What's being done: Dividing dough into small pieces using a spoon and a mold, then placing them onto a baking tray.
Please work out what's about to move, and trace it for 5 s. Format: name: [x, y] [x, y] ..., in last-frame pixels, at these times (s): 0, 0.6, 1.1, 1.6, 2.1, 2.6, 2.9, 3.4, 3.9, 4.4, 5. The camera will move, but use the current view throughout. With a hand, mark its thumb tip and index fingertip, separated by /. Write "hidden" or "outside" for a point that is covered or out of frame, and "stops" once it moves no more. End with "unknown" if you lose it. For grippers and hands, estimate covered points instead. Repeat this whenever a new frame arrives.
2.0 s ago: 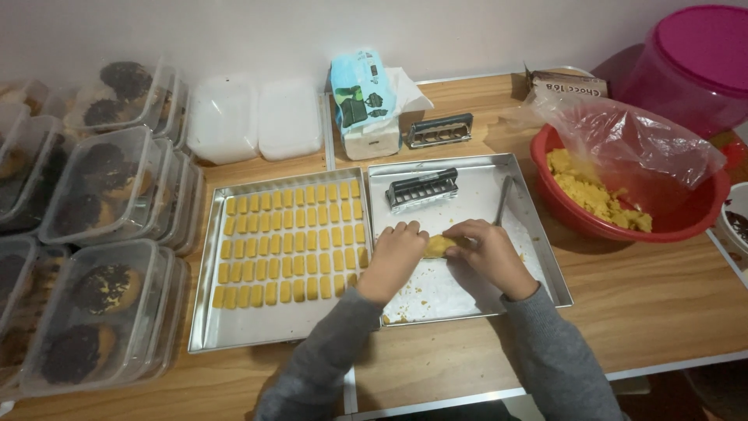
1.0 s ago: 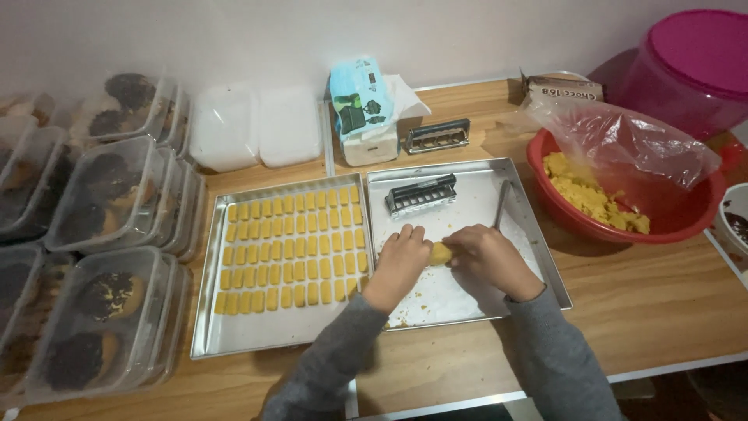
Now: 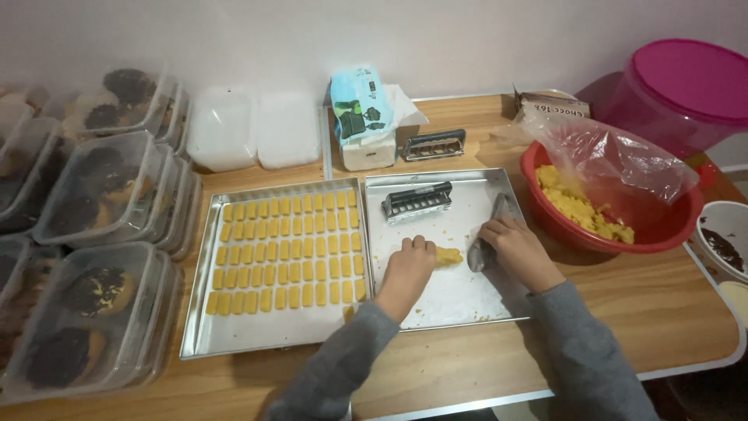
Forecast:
yellow dough lump: [443, 256] [446, 251] [443, 255] [425, 248] stops
metal spoon: [484, 241] [484, 240] [479, 235] [504, 236] [484, 242] [454, 238] [451, 249] [447, 249] [463, 226] [453, 248] [446, 249]
left hand: [418, 265]/[423, 250] [416, 258]/[420, 247] [416, 264]/[419, 253] [482, 316]/[444, 285] [467, 327]/[440, 288] [468, 323]/[441, 285] [467, 324]/[439, 287] [465, 323]/[440, 286] [465, 322]/[440, 286] [468, 323]/[441, 287] [467, 326]/[444, 300]
right hand: [500, 243]/[480, 236] [498, 242]/[479, 236] [488, 234]/[477, 234] [486, 249]/[499, 240] [485, 252]/[492, 259] [460, 243]/[453, 240] [446, 255]/[441, 243] [439, 260]/[436, 241] [460, 238]/[450, 201] [469, 257]/[436, 237] [450, 278]/[436, 241]

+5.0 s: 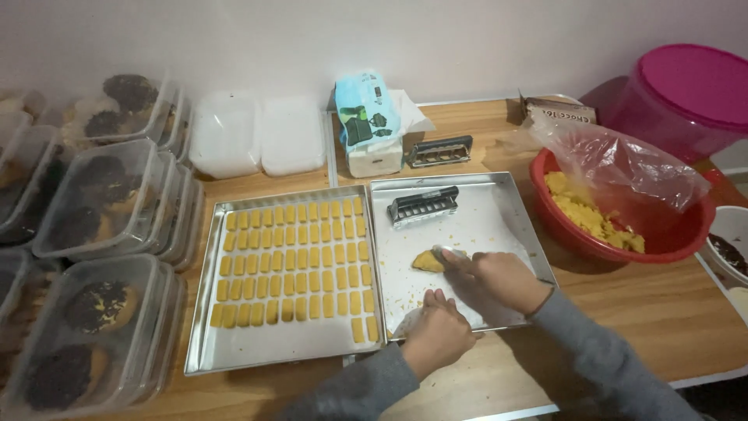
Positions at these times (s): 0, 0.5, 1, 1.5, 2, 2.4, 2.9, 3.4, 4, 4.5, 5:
metal spoon: [456, 260] [468, 263] [471, 260] [462, 262] [454, 260] [445, 261] [446, 262] [433, 266] [454, 262] [464, 263] [472, 262]
left hand: [477, 337]/[453, 311] [465, 336]/[453, 331] [464, 335]/[453, 318] [454, 330]/[451, 319] [467, 334]/[453, 322] [467, 330]/[452, 316] [475, 335]/[454, 329] [478, 335]/[451, 332] [469, 333]/[456, 322] [475, 335]/[453, 321] [469, 336]/[453, 314]
right hand: [460, 289]/[445, 252] [470, 282]/[458, 253] [469, 289]/[462, 253] [471, 294]/[452, 253] [457, 285]/[438, 255] [443, 293]/[433, 255] [452, 281]/[436, 255] [437, 285]/[428, 266] [459, 289]/[442, 253] [463, 298]/[455, 256] [472, 285]/[459, 254]

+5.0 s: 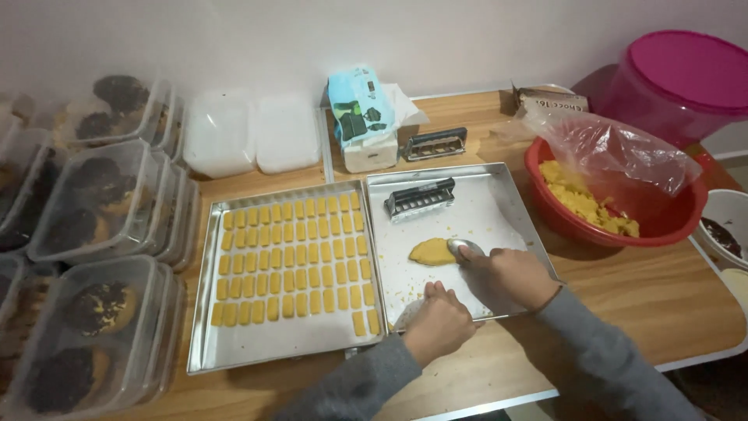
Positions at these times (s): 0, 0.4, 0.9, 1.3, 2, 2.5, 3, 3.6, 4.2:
metal spoon: [470, 253] [466, 246] [450, 248] [447, 263] [437, 256] [450, 259] [459, 254] [447, 257] [438, 259]
left hand: [469, 326]/[452, 306] [479, 328]/[453, 308] [479, 328]/[449, 310] [473, 324]/[448, 320] [454, 317]/[447, 324] [459, 319]/[465, 317] [471, 326]/[451, 304] [458, 321]/[450, 309] [461, 320]/[448, 311]
right hand: [470, 276]/[456, 246] [468, 261]/[452, 241] [465, 253]/[438, 241] [458, 290]/[439, 255] [440, 280]/[433, 252] [456, 294]/[445, 255] [457, 278]/[448, 242] [453, 298]/[436, 250] [439, 291]/[428, 257]

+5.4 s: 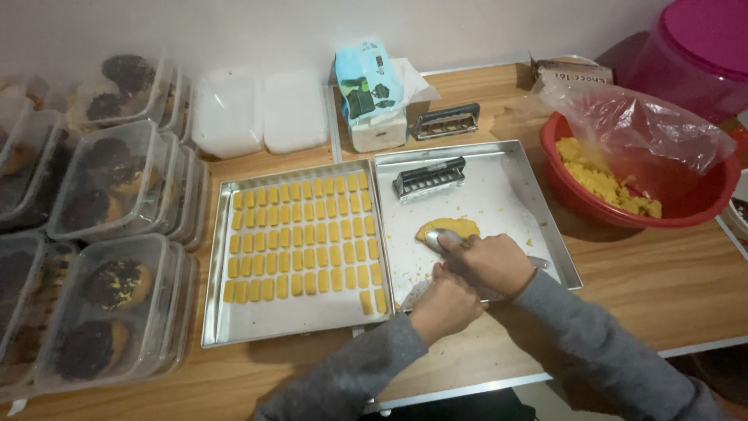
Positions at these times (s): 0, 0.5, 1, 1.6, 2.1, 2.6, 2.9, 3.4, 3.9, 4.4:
metal spoon: [449, 242] [451, 230] [466, 234] [463, 246] [474, 232] [462, 232] [461, 234] [471, 247] [460, 230] [449, 236]
left hand: [469, 299]/[457, 294] [475, 303]/[458, 295] [485, 309]/[460, 279] [474, 300]/[459, 288] [470, 297]/[461, 289] [477, 301]/[458, 297] [466, 299]/[460, 292] [473, 303]/[460, 290] [480, 312]/[449, 292] [475, 307]/[440, 284]
right hand: [448, 274]/[435, 243] [457, 251]/[448, 229] [471, 261]/[457, 224] [468, 273]/[451, 243] [486, 254]/[457, 229] [476, 258]/[451, 226] [474, 256]/[449, 234] [481, 272]/[458, 245] [478, 245]/[452, 232] [467, 251]/[447, 244]

